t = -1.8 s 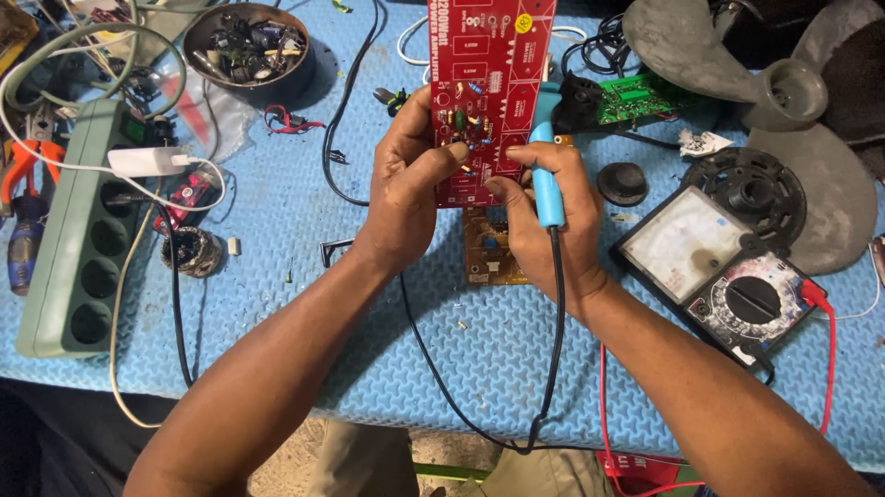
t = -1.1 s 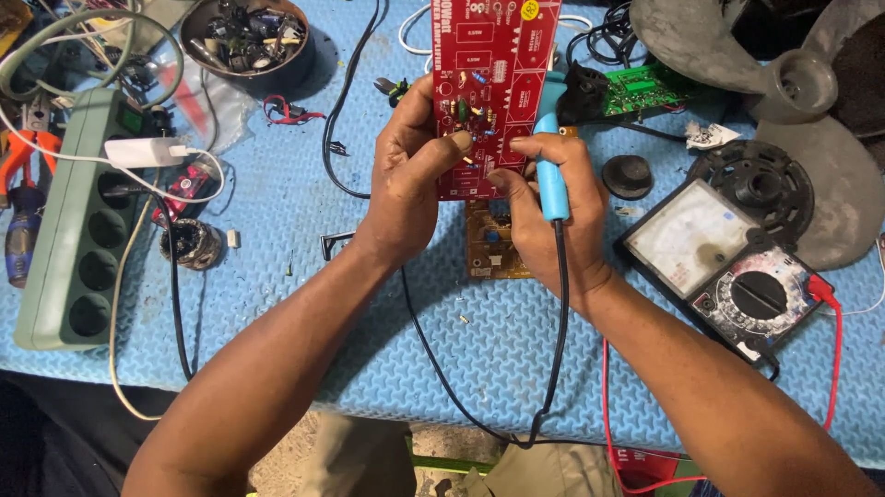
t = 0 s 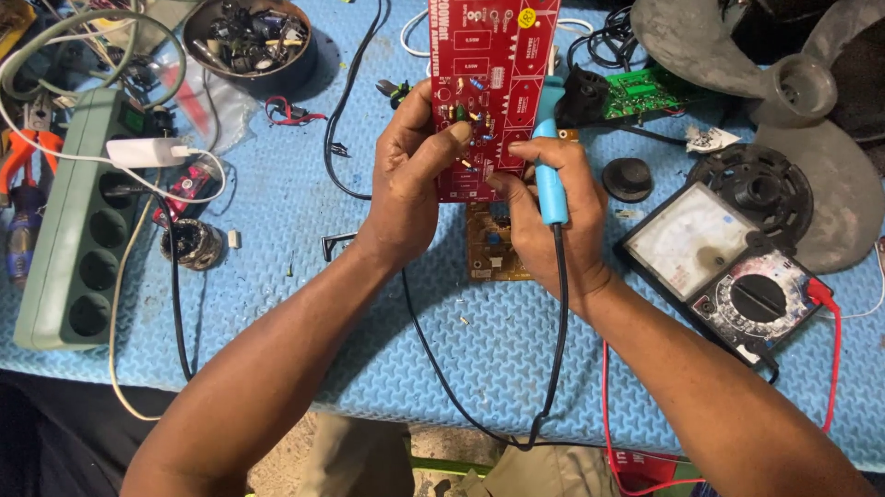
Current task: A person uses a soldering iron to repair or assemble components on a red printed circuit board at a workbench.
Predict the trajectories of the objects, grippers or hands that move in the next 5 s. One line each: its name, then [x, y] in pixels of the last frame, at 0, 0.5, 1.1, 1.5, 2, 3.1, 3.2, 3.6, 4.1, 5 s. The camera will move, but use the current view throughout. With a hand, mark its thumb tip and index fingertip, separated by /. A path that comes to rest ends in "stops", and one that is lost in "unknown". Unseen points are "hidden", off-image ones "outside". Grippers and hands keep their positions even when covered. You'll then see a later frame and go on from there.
red circuit board: [489, 98] [482, 99] [481, 101] [481, 102] [481, 102] [473, 107] stops
blue soldering iron: [548, 164] [544, 166] [543, 166] [542, 167] [542, 168] [536, 174] stops
left hand: [460, 131]/[474, 92] [452, 112]/[471, 92] [458, 121]/[471, 95] [455, 124]/[472, 96] [458, 123]/[472, 94] [460, 114]/[467, 95] [463, 115]/[467, 93] [463, 117]/[467, 91] [460, 118]/[467, 95] [455, 118]/[462, 97]

